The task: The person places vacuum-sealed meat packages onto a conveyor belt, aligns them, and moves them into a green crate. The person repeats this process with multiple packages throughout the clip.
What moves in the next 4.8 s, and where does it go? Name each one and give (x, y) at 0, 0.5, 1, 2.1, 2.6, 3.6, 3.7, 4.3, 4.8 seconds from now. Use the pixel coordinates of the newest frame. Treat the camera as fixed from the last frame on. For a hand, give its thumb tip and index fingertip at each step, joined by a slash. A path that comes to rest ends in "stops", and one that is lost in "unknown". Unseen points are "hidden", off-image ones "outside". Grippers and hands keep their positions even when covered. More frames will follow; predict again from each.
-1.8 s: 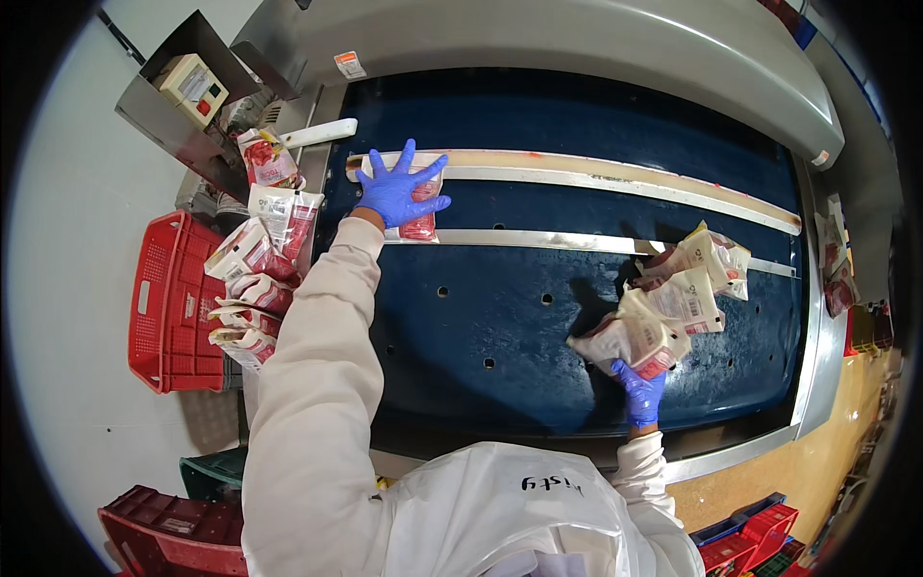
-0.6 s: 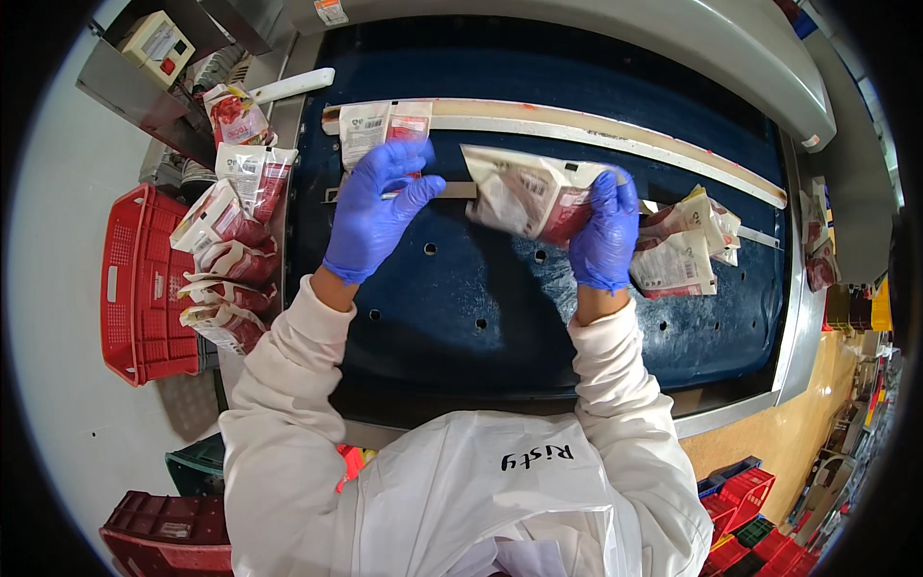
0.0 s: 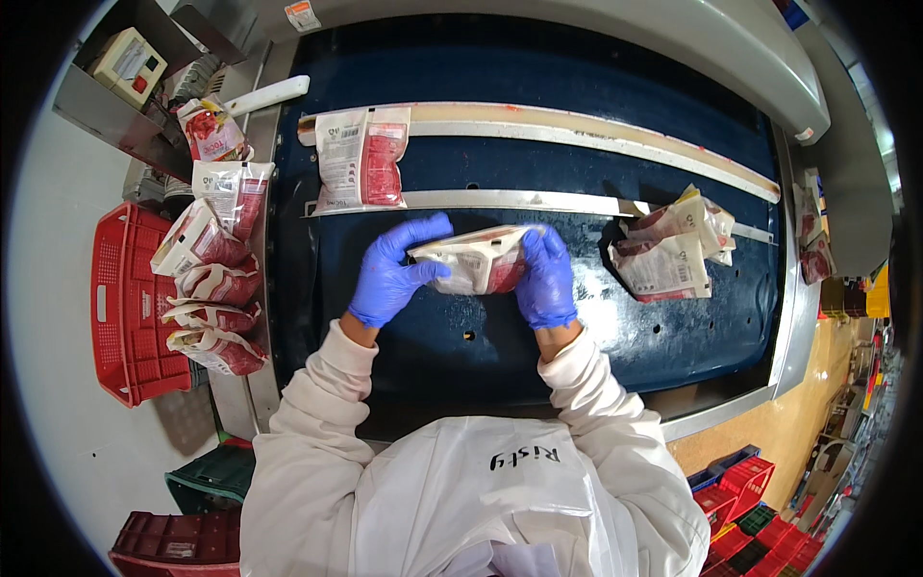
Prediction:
red and white meat pouch: (473, 261) (466, 227) (458, 155) stops
red and white meat pouch: (660, 268) (660, 268) (660, 268) (660, 268) (660, 268) (656, 250) (648, 259) (579, 293) (576, 241)
left hand: (449, 252)/(445, 222) (419, 202)/(419, 193) (421, 115)/(413, 110) (362, 161)/(343, 124) (340, 155)/(316, 116) (632, 289)/(620, 214) (627, 293)/(614, 221) (566, 298)/(562, 265) (547, 210)/(540, 199)
right hand: (524, 233)/(517, 228) (516, 194)/(516, 196) (488, 112)/(513, 87) (371, 182)/(376, 118) (365, 179)/(373, 116) (639, 263)/(681, 258) (632, 270)/(672, 261) (608, 279)/(599, 264) (626, 221)/(622, 217)

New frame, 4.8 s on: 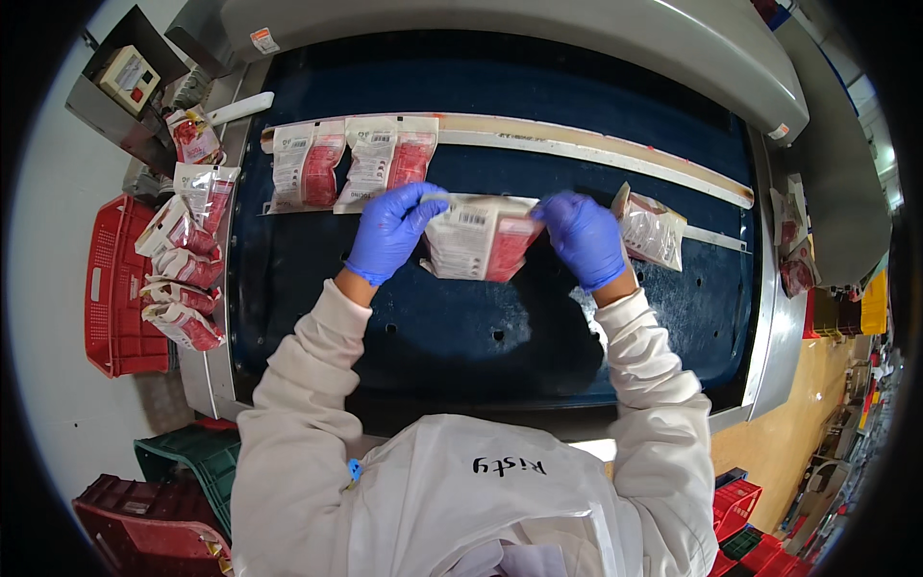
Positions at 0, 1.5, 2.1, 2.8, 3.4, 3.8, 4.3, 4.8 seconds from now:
red and white meat pouch: (480, 238) (485, 165) stops
red and white meat pouch: (650, 228) (650, 228) (638, 225) (630, 243) (603, 228) (609, 232) (564, 182) (558, 177)
left hand: (448, 208)/(446, 199) (515, 239)/(528, 181) (608, 295)/(603, 216) (607, 257)/(611, 231) (628, 207)/(603, 190) (587, 216)/(573, 211) (535, 141)/(523, 137) (531, 137)/(515, 130)
right hand: (544, 220)/(540, 216) (583, 285)/(628, 261) (669, 199)/(660, 193) (642, 267)/(648, 236) (636, 194)/(637, 184) (647, 211)/(642, 206) (599, 146)/(605, 151) (559, 188)/(566, 140)

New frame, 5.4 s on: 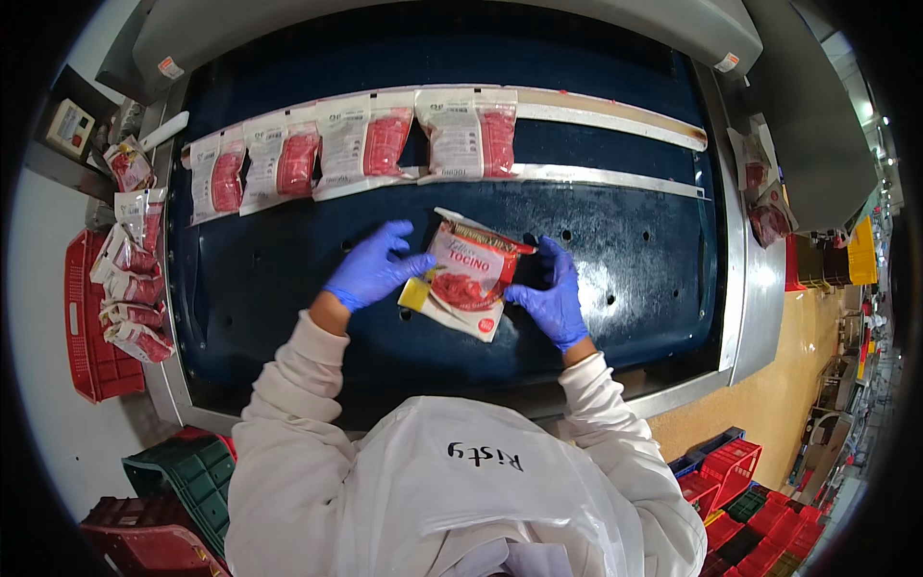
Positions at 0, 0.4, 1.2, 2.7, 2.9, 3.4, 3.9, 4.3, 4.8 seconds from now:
red and white meat pouch: (466, 274) (512, 258) (644, 269) (567, 137) (560, 140) stops
left hand: (432, 248)/(411, 219) (515, 233)/(500, 183) (616, 280)/(593, 236) (515, 104)/(494, 99) (505, 103)/(487, 93) (511, 95)/(503, 84) (507, 103)/(494, 99) stops
right hand: (517, 269)/(538, 237) (543, 237)/(558, 216) (619, 281)/(618, 240) (560, 129)/(567, 93) (548, 151)/(551, 108) (583, 107)/(585, 95) (578, 106)/(585, 101) stops

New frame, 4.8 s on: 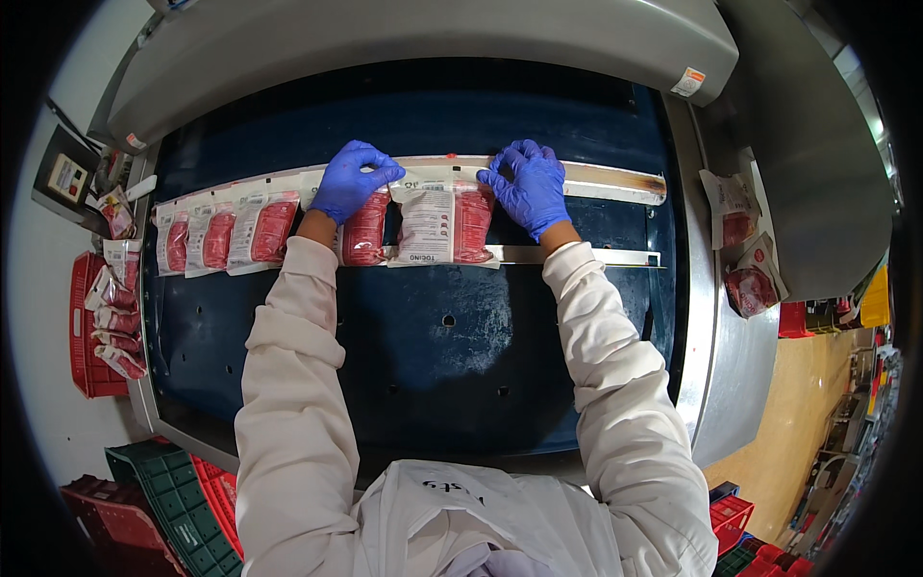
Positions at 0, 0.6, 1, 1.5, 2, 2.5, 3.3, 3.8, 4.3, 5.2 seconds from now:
red and white meat pouch: (751, 283) (751, 283) (751, 283) (751, 283) (617, 309) (555, 347) (547, 223) (552, 214) (530, 204) (530, 204)
left hand: (400, 173)/(391, 168) (401, 167)/(391, 154) (476, 213)/(446, 164) (382, 236)/(374, 206) (632, 364)/(615, 301) (536, 343)/(533, 316) (511, 176)/(494, 176) (516, 166)/(498, 162) (436, 142)/(434, 118) (351, 212)/(350, 193)
right hand: (487, 173)/(501, 163) (485, 172)/(500, 154) (490, 167)/(512, 134) (723, 298)/(757, 311) (631, 357)/(656, 303) (590, 338)/(585, 327) (577, 180)/(584, 184) (532, 220)/(551, 171) (736, 236)/(767, 249) (801, 260)/(806, 268)

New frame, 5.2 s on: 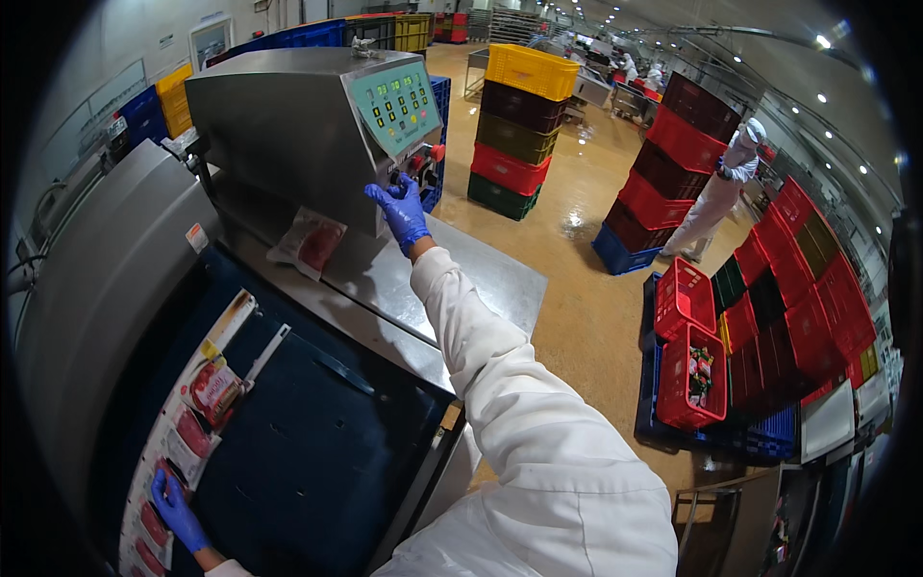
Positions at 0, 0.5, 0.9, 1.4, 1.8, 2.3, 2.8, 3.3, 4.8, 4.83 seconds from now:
right hand: (370, 188)/(400, 177) (298, 444)/(293, 437) outside unknown

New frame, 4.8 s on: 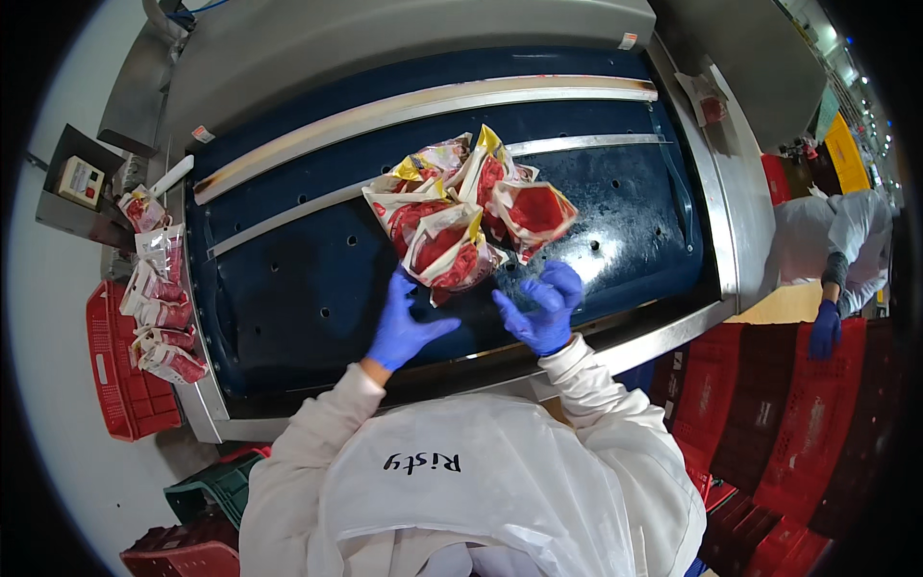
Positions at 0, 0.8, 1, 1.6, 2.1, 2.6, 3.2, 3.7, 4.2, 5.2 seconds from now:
red and white tocino pouch: (451, 251) (278, 277) (309, 287) (243, 253) (239, 214) (239, 208) (225, 205) stops
red and white tocino pouch: (402, 213) (402, 213) (402, 213) (402, 213) (402, 213) (402, 213) (406, 232) (293, 272) (303, 247) (290, 180)
left hand: (458, 327)/(409, 261) (292, 288)/(267, 239) (306, 300)/(300, 265) (221, 255)/(227, 242) (215, 196)/(217, 196) (263, 202)/(242, 164) (341, 280)/(332, 238) (294, 268)/(296, 249) (285, 239)/(278, 213) (269, 155)/(254, 138)
right hand: (479, 290)/(505, 240) (290, 310)/(287, 276) (328, 301)/(328, 277) (277, 216)/(270, 217) (256, 169)/(265, 167) (259, 163)/(266, 155) (371, 217)/(400, 200) (271, 313)/(268, 299) (331, 226)/(337, 211) (316, 135)/(331, 131)

